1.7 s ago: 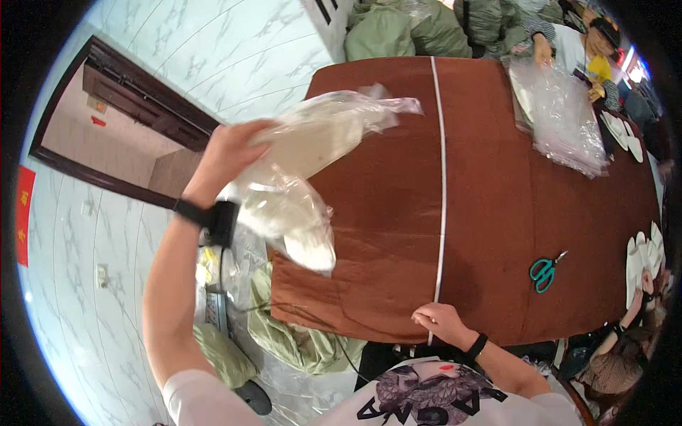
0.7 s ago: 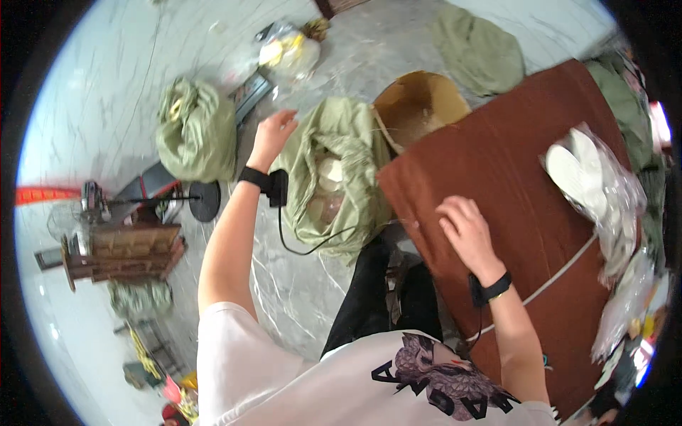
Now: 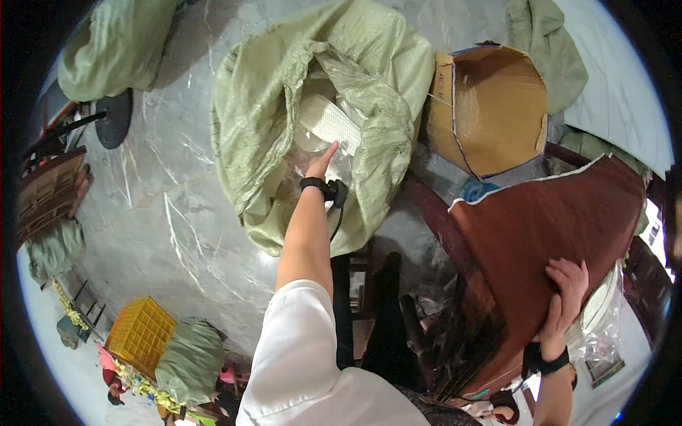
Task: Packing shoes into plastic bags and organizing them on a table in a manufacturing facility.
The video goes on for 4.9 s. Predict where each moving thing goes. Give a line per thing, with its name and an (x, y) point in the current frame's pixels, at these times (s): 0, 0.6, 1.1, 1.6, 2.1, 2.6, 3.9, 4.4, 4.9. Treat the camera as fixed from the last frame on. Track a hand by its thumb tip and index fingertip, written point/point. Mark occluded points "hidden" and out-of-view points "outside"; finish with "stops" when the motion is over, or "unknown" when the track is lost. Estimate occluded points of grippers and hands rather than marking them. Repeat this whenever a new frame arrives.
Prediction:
bagged pair of white slippers: (325, 122) (317, 122) (301, 158) (333, 173) (556, 308) (529, 314) stops
green woven sack: (320, 122) (320, 122) (320, 122) (320, 122) (320, 122) (320, 122) (296, 172) (149, 156) hidden
left hand: (337, 144)/(323, 157) (361, 121)/(330, 130) (312, 167)/(314, 167) (402, 384)/(407, 321) (561, 390)/(571, 368) (523, 361)/(527, 334) (289, 322)/(286, 312) (198, 348)/(200, 333) unknown
right hand: (556, 294)/(553, 272) (549, 314)/(549, 298) (543, 304)/(538, 280) (541, 299)/(545, 288) (498, 381)/(502, 377) (498, 377)/(499, 373) (344, 290)/(334, 271) unknown

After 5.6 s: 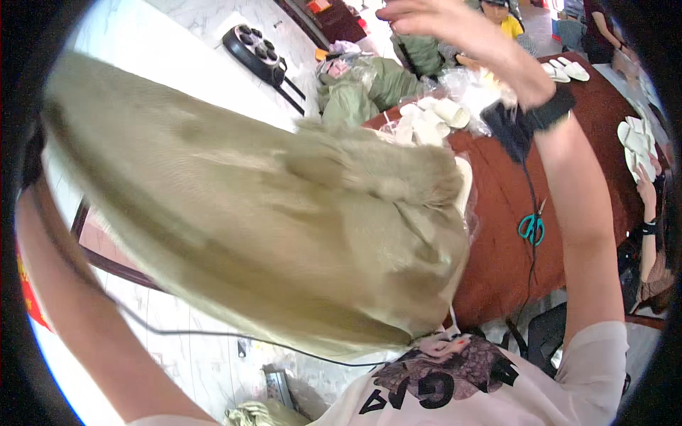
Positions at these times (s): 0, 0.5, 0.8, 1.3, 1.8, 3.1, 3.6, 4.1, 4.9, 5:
green woven sack: (252, 296) (315, 195) (319, 200) (363, 213) (358, 169) (435, 99) (429, 89) (444, 60) hidden hidden
right hand: (385, 45)/(371, 19) (262, 61)/(264, 68) (269, 41)/(263, 43) (331, 237)/(350, 230) (295, 175)/(285, 168) outside (500, 51)/(464, 30) outside (541, 207)/(550, 185) (576, 216)/(589, 207)

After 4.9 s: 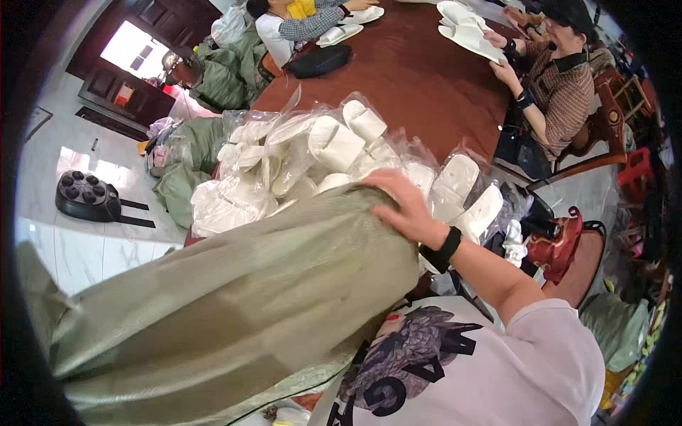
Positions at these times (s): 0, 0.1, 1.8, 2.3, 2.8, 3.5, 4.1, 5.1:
green woven sack: hidden hidden outside (402, 409) (183, 406) (198, 292) (207, 297) (205, 282)
heap of bagged slippers: (314, 165) (314, 165) (314, 165) (314, 165) (314, 165) (314, 165) (314, 165) (279, 295)
bagged pair of white slippers: (467, 197) (467, 206) (467, 212) (479, 204) (460, 223) (469, 179) (399, 102) hidden
bagged pair of white slippers: hidden hidden (316, 382) (316, 382) (316, 382) (316, 382) (316, 382) (309, 353)
right hand: (377, 202)/(374, 174) (428, 172)/(438, 154) (473, 186)/(470, 176) (480, 192)/(480, 172) (473, 196)/(469, 186) (486, 134)/(479, 133) (401, 55)/(391, 47) (319, 331)/(288, 337)

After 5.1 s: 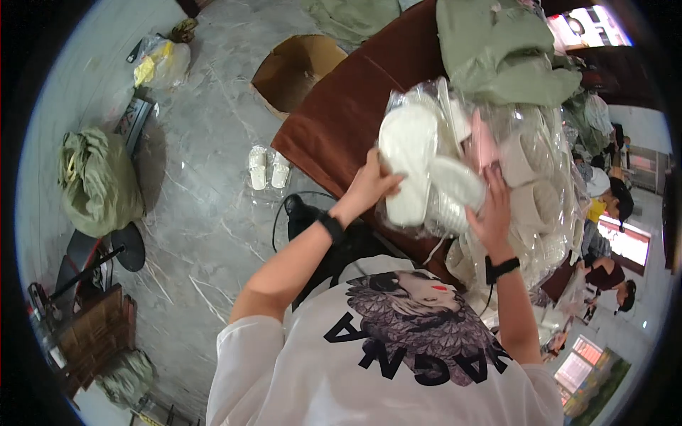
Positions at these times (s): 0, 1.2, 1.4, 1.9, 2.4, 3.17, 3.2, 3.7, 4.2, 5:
bagged pair of white slippers: (424, 170) (423, 137) stops
bagged pair of white slides: (267, 169) (267, 169) (267, 169) (267, 169) (267, 169) (244, 198) (240, 200) (252, 167) (544, 57) hidden
left hand: (401, 175)/(384, 154) (264, 244)/(260, 238) (284, 258)/(279, 251) (266, 257)/(261, 249) (245, 272)/(242, 266) (219, 246)/(210, 217) (216, 246)/(208, 214) (203, 145)/(219, 124) (577, 78)/(576, 53) (364, 281)/(365, 280)
right hand: (470, 207)/(483, 175) (349, 258)/(345, 246) (323, 237)/(322, 231) (279, 195)/(279, 196) (273, 211)/(275, 213) (239, 202)/(240, 205) (231, 207)/(233, 209) (332, 301)/(343, 284) (338, 338)/(349, 336) (307, 291)/(304, 289)

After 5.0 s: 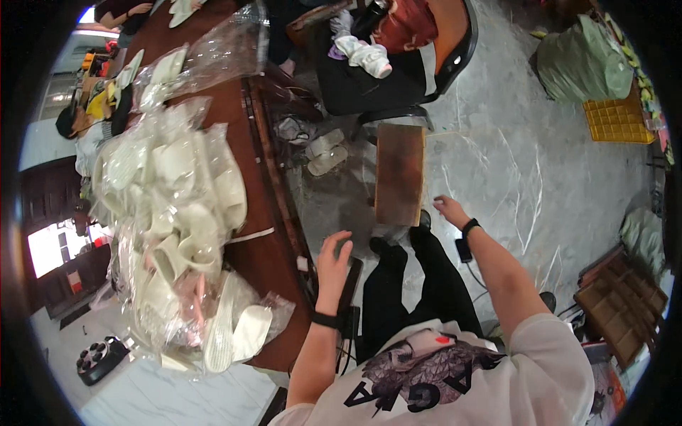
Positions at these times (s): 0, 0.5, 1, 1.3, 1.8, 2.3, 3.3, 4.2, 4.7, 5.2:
small wooden stool: (400, 176) (412, 179) (445, 184) (445, 186) (419, 167) hidden hidden hidden hidden hidden
pair of white slippers: (326, 152) (326, 152) (327, 154) (336, 164) (358, 172) (266, 252) (134, 192) (134, 192) (159, 192) (159, 196)
clear plastic bag: (326, 152) (326, 152) (328, 154) (336, 164) (358, 172) (272, 257) (150, 192) (150, 192) (173, 196) (173, 199)
left hand: (347, 245)/(347, 237) (331, 196)/(327, 196) (337, 160)/(325, 145) (333, 170)/(332, 171) (350, 195)/(351, 197) (276, 276)/(271, 269) (153, 270)/(146, 271) (160, 253)/(152, 261) (169, 252)/(177, 256) (165, 254)/(175, 252)
right hand: (432, 205)/(434, 201) (430, 177)/(433, 182) (466, 191)/(468, 193) (465, 190)/(474, 193) (446, 169)/(452, 157) (330, 197)/(314, 147) (164, 92)/(161, 97) (158, 115)/(157, 117) (161, 137)/(174, 130) (180, 152)/(188, 151)

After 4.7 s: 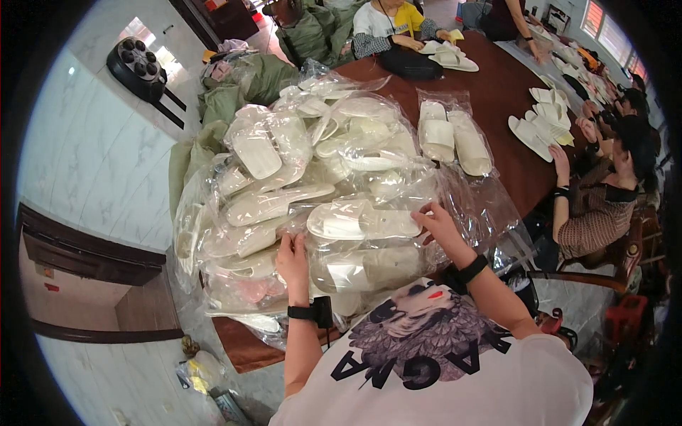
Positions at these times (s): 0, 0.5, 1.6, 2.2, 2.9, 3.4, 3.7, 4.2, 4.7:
pair of white slippers: (364, 245) (360, 243) (368, 245) (372, 242) (375, 230) (411, 229) (436, 232) (414, 236) (513, 191)
clear plastic bag: (360, 245) (357, 243) (363, 246) (367, 243) (366, 234) (372, 230) (390, 230) (380, 233) (394, 226)
left hand: (298, 235)/(295, 240) (296, 235)/(300, 241) (298, 243)/(300, 243) (314, 248)/(306, 244) (312, 249)/(305, 245) (292, 235)/(291, 232) (309, 239)/(307, 236) (355, 242)/(347, 215) (349, 242)/(336, 220)
right hand: (415, 212)/(421, 211) (402, 238)/(401, 233) (416, 240)/(414, 217) (423, 248)/(427, 226) (417, 210)/(416, 199) (458, 205)/(456, 195) (473, 207)/(471, 197) (450, 204)/(451, 194) (551, 183)/(548, 176)

